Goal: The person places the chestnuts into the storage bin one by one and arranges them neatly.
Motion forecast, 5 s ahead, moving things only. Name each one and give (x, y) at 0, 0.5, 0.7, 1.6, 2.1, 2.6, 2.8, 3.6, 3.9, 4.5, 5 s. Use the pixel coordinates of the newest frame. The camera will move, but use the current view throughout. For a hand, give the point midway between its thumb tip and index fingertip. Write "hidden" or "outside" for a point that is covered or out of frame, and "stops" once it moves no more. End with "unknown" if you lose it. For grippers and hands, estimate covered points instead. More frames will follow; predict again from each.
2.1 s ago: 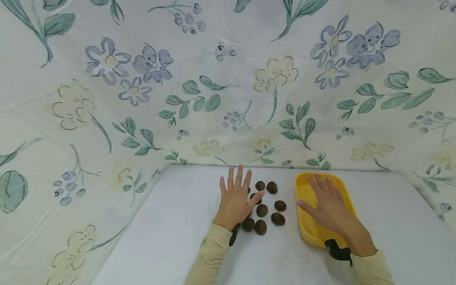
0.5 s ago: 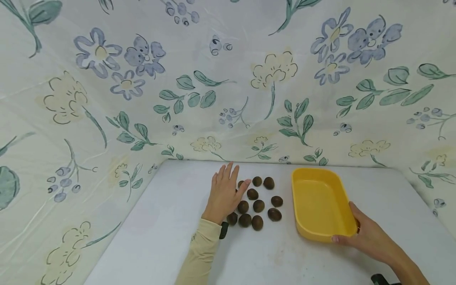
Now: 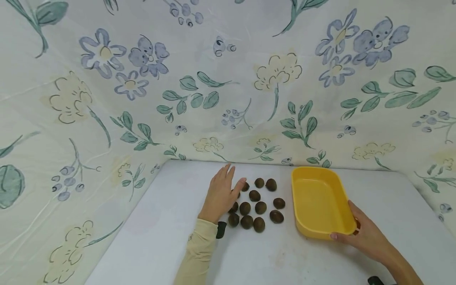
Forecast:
brown chestnut: (234, 207) (234, 207) (234, 207) (233, 206) (233, 206) (233, 205) (233, 202) (254, 189) (265, 183) (282, 176) (294, 175)
left hand: (228, 172) (215, 178) (213, 185) (221, 205) (223, 206) (222, 206) (223, 202) (242, 190) (253, 182) (268, 176) (280, 174)

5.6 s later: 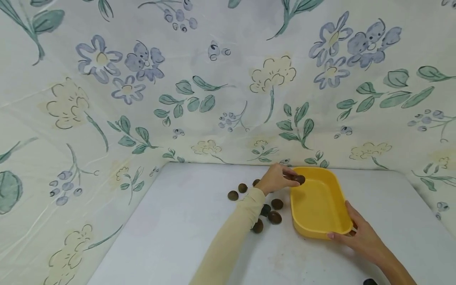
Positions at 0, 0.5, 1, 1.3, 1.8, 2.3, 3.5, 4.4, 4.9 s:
brown chestnut: (300, 180) (304, 184) (307, 190) (310, 194) (310, 199) stops
left hand: (286, 180) (290, 184) (293, 190) (296, 195) (296, 199) (295, 201) (238, 176) (220, 187) (223, 190)

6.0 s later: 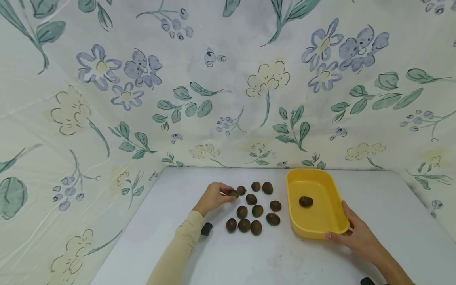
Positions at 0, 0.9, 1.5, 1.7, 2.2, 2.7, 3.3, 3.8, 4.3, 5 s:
brown chestnut: (234, 194) (254, 193) (276, 190) (284, 191) (298, 197) (306, 208) (311, 213) (312, 217) (313, 220) (312, 221)
left hand: (224, 193) (243, 192) (264, 190) (271, 191) (285, 198) (292, 207) (296, 215) (296, 218) stops

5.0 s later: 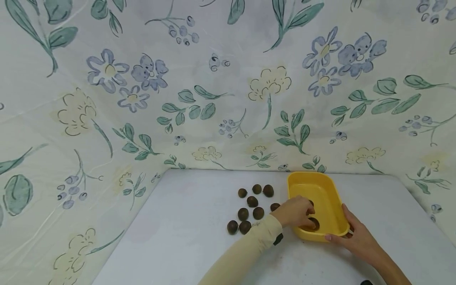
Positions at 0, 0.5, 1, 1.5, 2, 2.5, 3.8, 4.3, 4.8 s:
brown chestnut: (232, 227) (232, 227) (232, 227) (232, 227) (232, 227) (229, 231) (243, 210) (258, 204) (274, 201)
left hand: (300, 221) (279, 200) (248, 198) (229, 207) (218, 222) (219, 230) (235, 209) (249, 204) (265, 200)
right hand: (321, 216) (321, 216) (321, 216) (321, 218) (321, 226) unknown

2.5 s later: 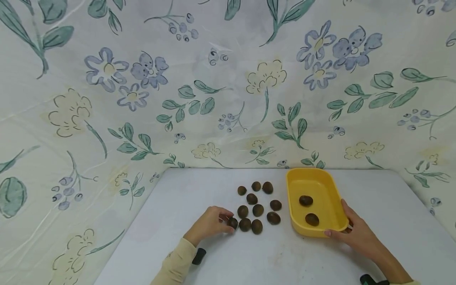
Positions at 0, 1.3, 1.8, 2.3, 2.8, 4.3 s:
brown chestnut: (232, 223) (245, 203) (259, 195) (275, 191) (291, 189) (307, 193)
left hand: (223, 223) (238, 201) (252, 195) (267, 190) (283, 188) (298, 194)

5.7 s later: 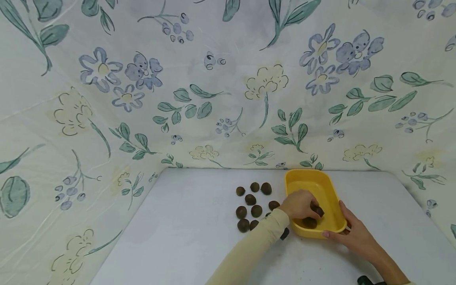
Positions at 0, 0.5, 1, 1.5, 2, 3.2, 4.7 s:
brown chestnut: (242, 212) (242, 212) (242, 212) (242, 212) (242, 212) (241, 211) (246, 203)
left hand: (307, 212) (308, 216) (307, 214) (297, 200) (249, 195) (230, 211) (235, 203)

